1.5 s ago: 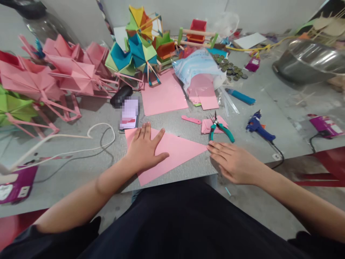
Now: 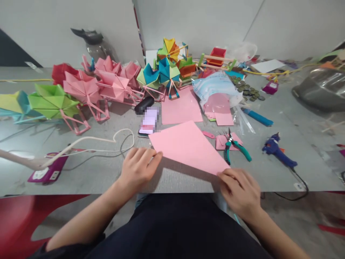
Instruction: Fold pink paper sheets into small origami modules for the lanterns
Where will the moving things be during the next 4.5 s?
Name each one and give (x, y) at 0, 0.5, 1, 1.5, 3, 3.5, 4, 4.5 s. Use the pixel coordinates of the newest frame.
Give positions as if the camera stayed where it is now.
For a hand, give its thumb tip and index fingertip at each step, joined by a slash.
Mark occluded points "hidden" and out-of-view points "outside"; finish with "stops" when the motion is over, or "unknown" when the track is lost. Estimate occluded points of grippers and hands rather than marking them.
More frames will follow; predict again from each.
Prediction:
folded pink paper sheet: (186, 147) (189, 151) (191, 155) stops
left hand: (156, 155)/(162, 155) (174, 167)/(169, 154) (190, 200)/(186, 164) (189, 199)/(185, 160) (177, 176)/(179, 171) (179, 182)/(176, 162) (178, 179)/(175, 161) (178, 181)/(174, 159)
right hand: (223, 177)/(212, 174) (205, 173)/(202, 171) (179, 147)/(170, 131) (178, 136)/(175, 135) (184, 160)/(178, 153) (185, 161)/(177, 153) (187, 161)/(175, 151) (188, 163)/(175, 154)

